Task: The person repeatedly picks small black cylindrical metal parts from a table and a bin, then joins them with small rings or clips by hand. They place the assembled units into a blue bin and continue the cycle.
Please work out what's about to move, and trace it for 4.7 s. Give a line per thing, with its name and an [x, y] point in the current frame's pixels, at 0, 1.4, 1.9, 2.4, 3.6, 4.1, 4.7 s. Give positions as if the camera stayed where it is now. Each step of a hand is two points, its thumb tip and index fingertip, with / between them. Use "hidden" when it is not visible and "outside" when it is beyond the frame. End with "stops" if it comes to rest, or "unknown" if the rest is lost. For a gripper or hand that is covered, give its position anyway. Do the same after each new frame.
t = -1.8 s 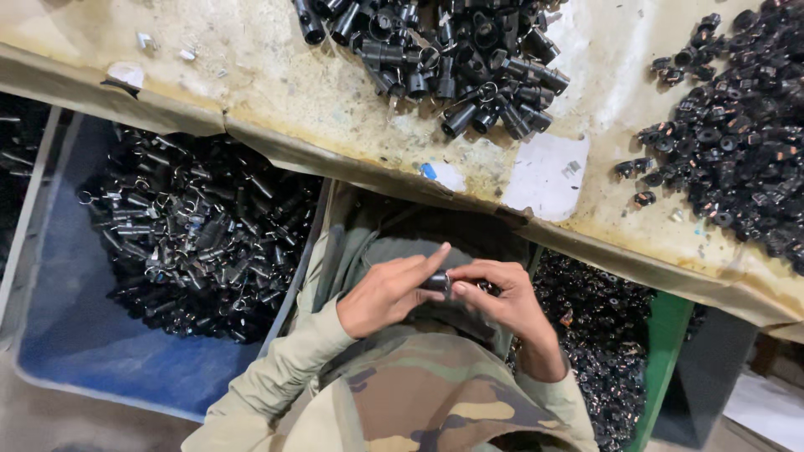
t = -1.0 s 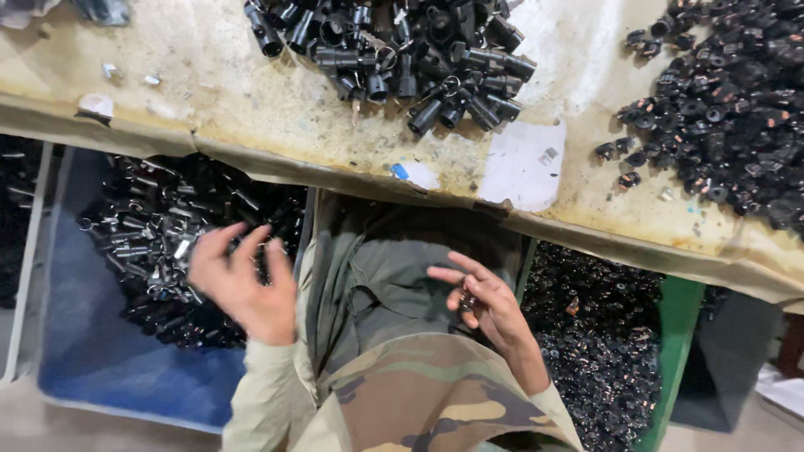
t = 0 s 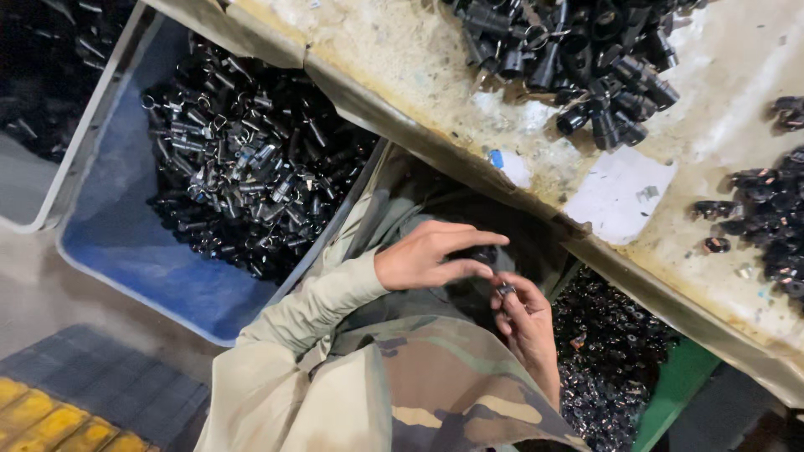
black lock barrel with keys: [479, 255] outside outside outside [482, 280] [476, 276] [462, 282]
small black contact inserts: [504, 289] [574, 302] hidden hidden [505, 276] [493, 276] hidden
left hand: [483, 279]/[506, 242] outside outside outside/[771, 438] [474, 302]/[502, 269] [463, 290]/[500, 251] [461, 292]/[485, 260]
right hand: [508, 291]/[502, 275] [554, 280]/[556, 259] [537, 296]/[535, 275] [499, 272]/[498, 253] [502, 282]/[500, 259] [493, 270]/[502, 273] [475, 287]/[473, 279]

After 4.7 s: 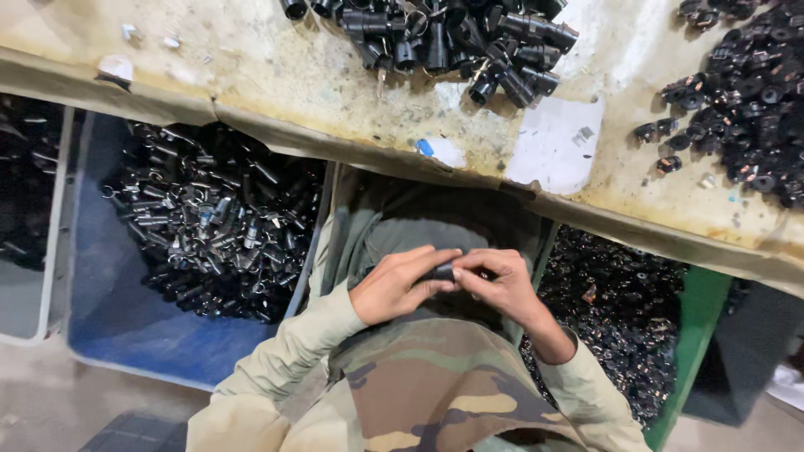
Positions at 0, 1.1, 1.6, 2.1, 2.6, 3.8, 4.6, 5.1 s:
black lock barrel with keys: hidden hidden hidden hidden hidden outside [446, 271] hidden
handful of small black contact inserts: hidden hidden hidden hidden [560, 281] [508, 271] [492, 277] [502, 287]
left hand: [439, 282]/[450, 244] [375, 56]/[382, 45] [400, 57]/[394, 42] unknown
right hand: [457, 272]/[453, 264] [514, 278]/[542, 282] [514, 278]/[537, 284] [534, 257]/[530, 266] [550, 252]/[546, 246] [524, 268]/[506, 256] [463, 275]/[463, 265] [515, 261]/[489, 257]

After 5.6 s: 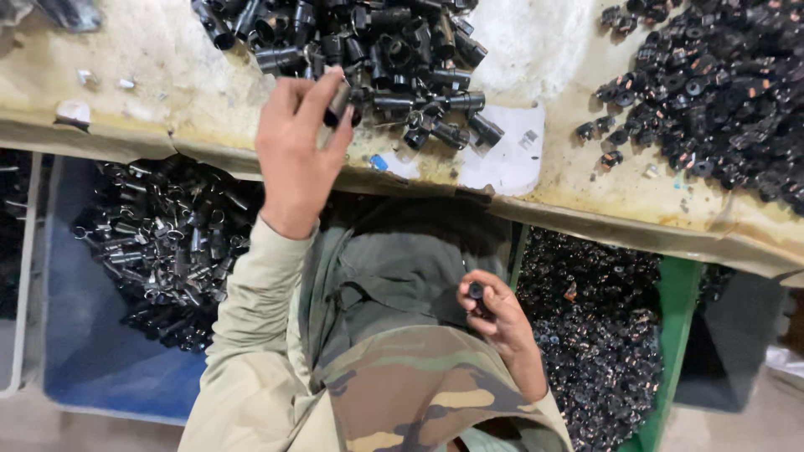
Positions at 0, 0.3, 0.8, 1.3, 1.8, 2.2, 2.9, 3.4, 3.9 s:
black lock barrel with keys: [337, 104] [346, 104] [413, 265] [405, 284] hidden hidden hidden hidden hidden
black lock barrel with keys: hidden hidden [358, 145] [358, 145] [358, 145] [361, 137] [413, 267] [414, 269] [415, 280]
handful of small black contact inserts: [479, 299] [472, 287] [460, 267] [452, 281] [469, 285] [479, 291] [456, 275] [462, 271] [459, 279]
left hand: [351, 109]/[337, 70] [382, 127]/[356, 88] [417, 286]/[422, 232] [408, 297]/[412, 255] [314, 201]/[326, 172] [376, 164]/[376, 134] [413, 285]/[420, 232] [416, 288]/[426, 242] [417, 292]/[426, 247]
right hand: [489, 285]/[470, 263] [482, 288]/[471, 275] [434, 273]/[438, 262] [420, 282]/[418, 275] [478, 255]/[454, 260] [493, 280]/[470, 265] [428, 269]/[432, 259] [438, 270]/[439, 263] [426, 279]/[426, 271]

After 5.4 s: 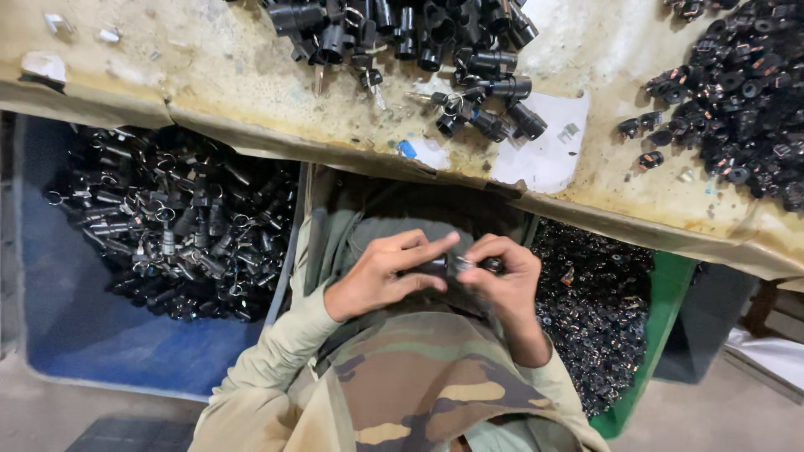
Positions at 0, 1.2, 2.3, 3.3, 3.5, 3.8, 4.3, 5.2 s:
black lock barrel with keys: [451, 122] [453, 118] [424, 228] [441, 269] [436, 265] [174, 215] hidden hidden
black lock barrel with keys: hidden hidden [431, 109] [431, 109] [431, 109] [431, 109] [429, 106] [436, 265]
handful of small black contact inserts: [484, 264] [457, 263] [484, 282] [481, 274] [476, 266] [473, 273] [465, 252] [457, 260]
left hand: [434, 290]/[452, 240] [454, 137]/[439, 98] [430, 240]/[436, 212] [437, 287]/[459, 238] [433, 284]/[449, 241] [266, 220]/[253, 211] [405, 123]/[441, 103] [429, 277]/[446, 226]
right hand: [458, 268]/[467, 259] [457, 272]/[456, 251] [507, 275]/[473, 262] [456, 271]/[459, 264] [452, 257]/[448, 256] [473, 255]/[466, 252] [463, 261]/[463, 242] [450, 261]/[449, 252]

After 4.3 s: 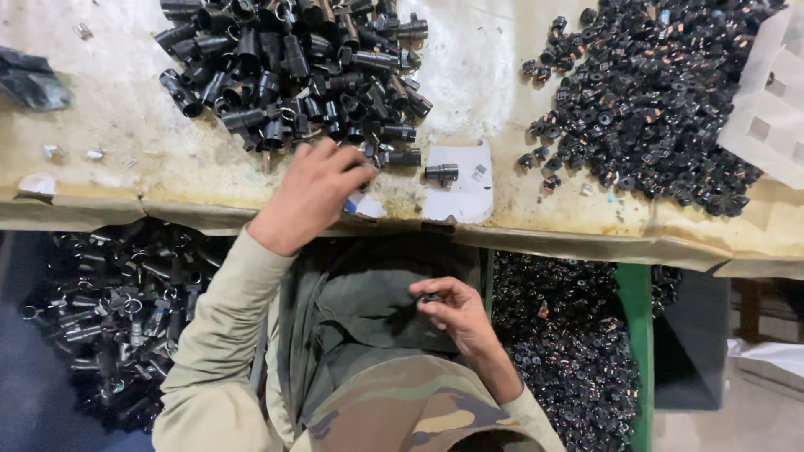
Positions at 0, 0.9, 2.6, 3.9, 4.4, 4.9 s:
black lock barrel with keys: [359, 172] [396, 309] hidden hidden hidden hidden
black lock barrel with keys: [441, 173] [441, 173] [441, 173] [412, 241] hidden hidden
left hand: [346, 190]/[371, 169] [394, 323]/[397, 270] [417, 111]/[398, 50] [407, 260]/[418, 226] unknown
right hand: [429, 307]/[426, 289] [413, 306]/[411, 298] [476, 290]/[468, 290] [527, 272]/[533, 259] [524, 269]/[516, 258] [545, 287]/[525, 279]

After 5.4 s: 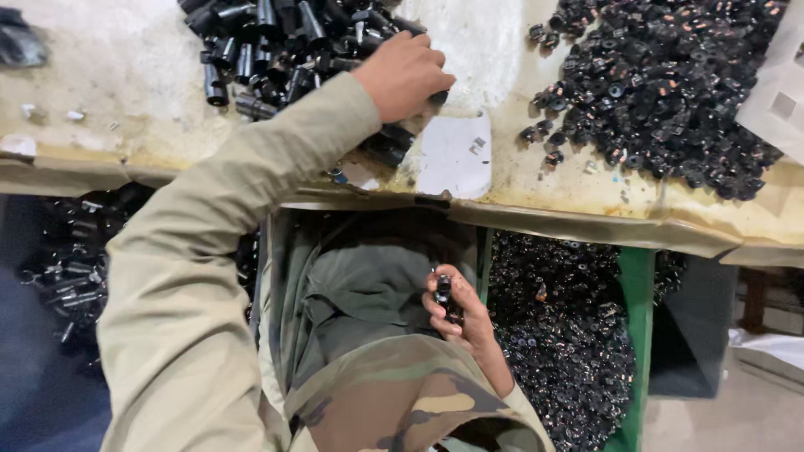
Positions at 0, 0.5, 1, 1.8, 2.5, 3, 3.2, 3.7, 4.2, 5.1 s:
black lock barrel with keys: [436, 95] [425, 262] [392, 278] [287, 265] hidden hidden hidden hidden hidden hidden
black lock barrel with keys: hidden hidden hidden hidden [292, 142] [372, 252] [386, 281] [393, 293] hidden hidden
handful of small black contact inserts: [446, 296] [451, 283] [433, 278] [428, 281] [461, 304] [435, 306] [443, 289] [433, 293] [440, 302] [448, 302]
left hand: [426, 105]/[447, 86] [417, 261]/[445, 225] [389, 296]/[396, 243] [297, 266]/[286, 245] [303, 150]/[285, 124] [375, 275]/[373, 230] [398, 309]/[405, 256] [394, 314]/[392, 260] [237, 254]/[215, 237] [350, 205]/[320, 185]
right hand: [462, 281]/[443, 273] [436, 283]/[440, 282] [404, 279]/[415, 268] [432, 264]/[414, 266] [458, 296]/[448, 283] [427, 309]/[424, 295] [426, 293]/[432, 285] [411, 296]/[411, 289] [445, 271]/[415, 264] [463, 288]/[444, 278]

